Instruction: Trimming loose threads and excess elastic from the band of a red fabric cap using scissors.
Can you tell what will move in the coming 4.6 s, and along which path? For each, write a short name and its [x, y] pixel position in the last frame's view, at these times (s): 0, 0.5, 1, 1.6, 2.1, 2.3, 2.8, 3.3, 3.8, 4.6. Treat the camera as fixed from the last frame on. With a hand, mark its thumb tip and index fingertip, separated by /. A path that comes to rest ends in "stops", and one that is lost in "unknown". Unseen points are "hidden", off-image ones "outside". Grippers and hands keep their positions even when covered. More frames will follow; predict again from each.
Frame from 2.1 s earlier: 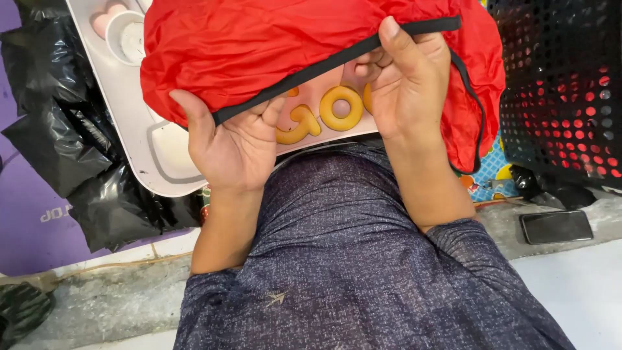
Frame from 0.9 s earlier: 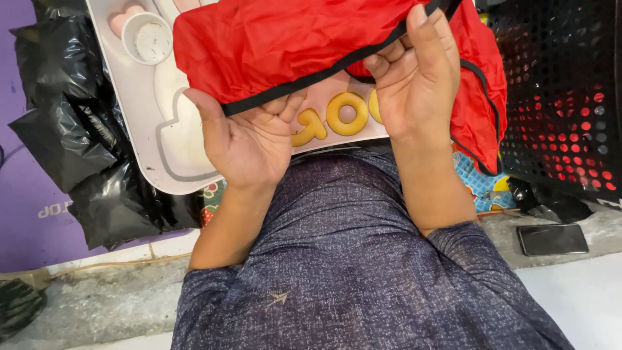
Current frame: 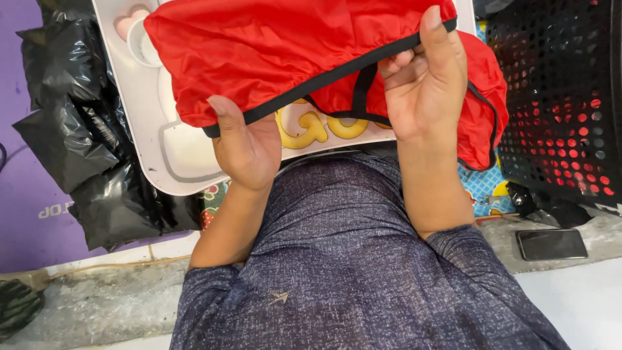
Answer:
red fabric cap with black elastic band: [326, 53] [351, 58] [356, 54] [357, 44] [355, 43] [352, 46] [351, 43] [347, 48] [348, 44] [346, 42]
left hand: [214, 102]/[199, 63] [240, 100]/[282, 76] [310, 104]/[305, 91] [299, 99]/[309, 114] [304, 102]/[306, 109] [293, 97]/[294, 107] [296, 101]/[296, 108] [296, 101]/[297, 111] [286, 99]/[292, 111] [272, 94]/[285, 98]
right hand: [431, 10]/[424, 39] [344, 84]/[324, 78] [351, 71]/[340, 103] [337, 87]/[336, 83] [330, 81]/[338, 96] [330, 85]/[326, 85] [331, 81]/[334, 89] [313, 94]/[314, 89] [320, 86]/[319, 87] [316, 95]/[321, 97]

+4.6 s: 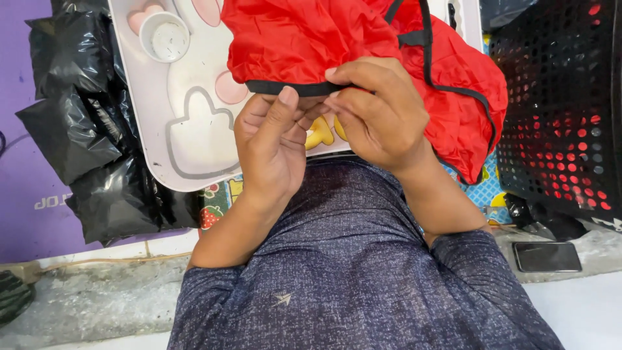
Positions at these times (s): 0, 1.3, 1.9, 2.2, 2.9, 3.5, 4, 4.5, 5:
red fabric cap with black elastic band: [364, 47] [373, 54] [372, 50] [371, 47] [382, 54] [395, 58] [399, 59] [401, 60] [346, 56]
left hand: [288, 94]/[300, 99] [293, 96]/[293, 78] [273, 99]/[301, 90] [276, 97]/[305, 86] [293, 108]/[318, 93] [302, 117]/[301, 147] [310, 119]/[303, 152] [308, 119]/[297, 153] outside
right hand: [333, 97]/[337, 99] [355, 84]/[356, 87] [355, 79]/[354, 81] [351, 75]/[353, 76] [328, 105]/[324, 94] [344, 98]/[345, 99] [347, 92]/[344, 101] [343, 90]/[336, 92] [462, 120]/[458, 110]

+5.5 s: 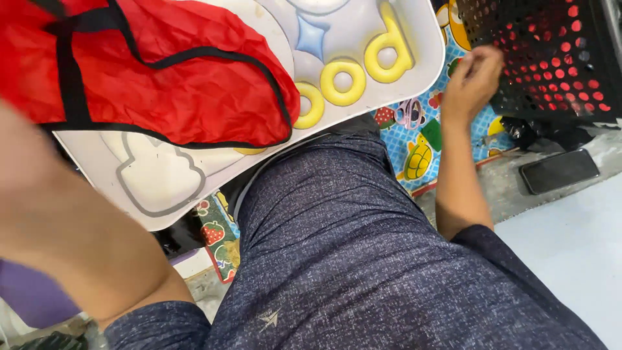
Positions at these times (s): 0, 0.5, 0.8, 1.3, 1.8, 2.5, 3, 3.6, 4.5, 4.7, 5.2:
red fabric cap with black elastic band: [213, 51] [124, 59] [87, 66] [82, 81] [65, 91] [56, 104] [44, 104] [42, 101] [46, 88] [56, 77] [118, 70]
pink-handled scissors: [410, 111] [410, 102] [409, 103] [507, 20] [377, 74] [310, 50] [312, 39] [306, 50] outside outside [420, 15]
right hand: [469, 58]/[469, 57] [408, 100]/[419, 105] [403, 113]/[413, 115] [484, 65]/[489, 58] [368, 71]/[412, 71] [347, 46]/[367, 35] [350, 37]/[370, 32] [348, 46]/[362, 36] [379, 43]/[425, 53] [422, 47]/[448, 38] [410, 64]/[437, 61]

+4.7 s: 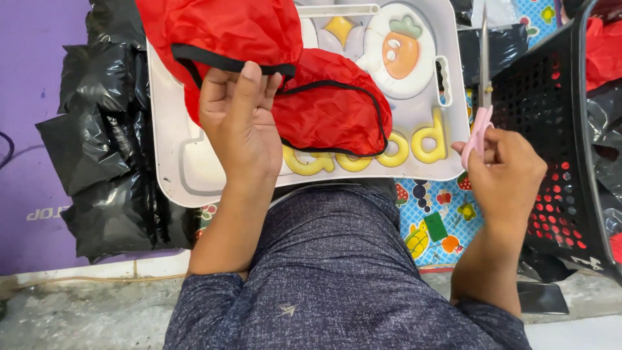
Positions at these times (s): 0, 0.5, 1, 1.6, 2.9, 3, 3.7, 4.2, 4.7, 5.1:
red fabric cap with black elastic band: [253, 51] [279, 64] [288, 74] [290, 75] [287, 80] [284, 80] [290, 90] [282, 85] [284, 72] [286, 79]
pink-handled scissors: [485, 95] [463, 120] [445, 115] stops
left hand: [251, 69]/[241, 62] [255, 83]/[262, 74] [297, 94]/[290, 83] [312, 113]/[311, 94] [304, 121]/[302, 105] [304, 122]/[304, 110] [247, 97]/[259, 118] [291, 104]/[290, 111] [249, 66]/[242, 70] [299, 92]/[288, 87]
right hand: [462, 140]/[485, 139] [443, 151]/[465, 157] [438, 160]/[454, 151] [367, 119]/[365, 113] [373, 125]/[370, 117] [353, 125]/[360, 121] [380, 116]/[382, 113] [359, 108]/[355, 109] [405, 118]/[410, 116] [362, 111]/[390, 102]

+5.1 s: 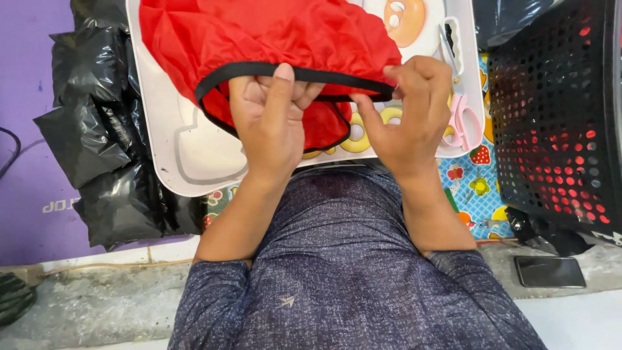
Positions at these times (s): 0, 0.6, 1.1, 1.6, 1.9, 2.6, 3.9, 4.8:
red fabric cap with black elastic band: [272, 53] [302, 56] [286, 55] [314, 64] [315, 65] [320, 61] [303, 88] [302, 89]
left hand: [287, 68]/[274, 63] [236, 66]/[254, 83] [227, 80]/[270, 64] [275, 85]/[320, 103] [270, 92]/[290, 139] [294, 89]/[314, 100] [301, 108]/[311, 129] [318, 109]/[328, 122]
right hand: [360, 86]/[390, 74] [431, 75]/[423, 77] [407, 83]/[407, 61] [403, 87]/[399, 88] [419, 90]/[414, 92] [353, 95]/[353, 88] [357, 118]/[346, 128] [361, 96]/[351, 108]

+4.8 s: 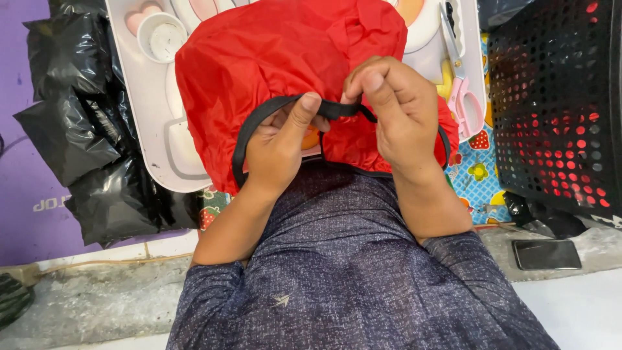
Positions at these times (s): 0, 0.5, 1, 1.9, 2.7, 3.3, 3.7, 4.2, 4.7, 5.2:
red fabric cap with black elastic band: [296, 76] [299, 66] [295, 67] [288, 65] [263, 59] [308, 51] [198, 71] [252, 98] [209, 74] [270, 61]
left hand: [314, 97]/[325, 111] [285, 92]/[302, 93] [308, 91]/[297, 77] [300, 92]/[312, 89] [271, 91]/[294, 75] [245, 83]/[281, 70] outside [237, 111]/[226, 86] [167, 148]/[171, 89] [208, 132]/[202, 88]
right hand: [361, 82]/[350, 96] [340, 82]/[343, 93] [347, 84]/[343, 99] [359, 79]/[361, 75] [386, 59]/[391, 49] [363, 57]/[356, 72] [298, 103]/[297, 90] [340, 88]/[333, 88] [392, 68]/[394, 72] [369, 79]/[374, 74]

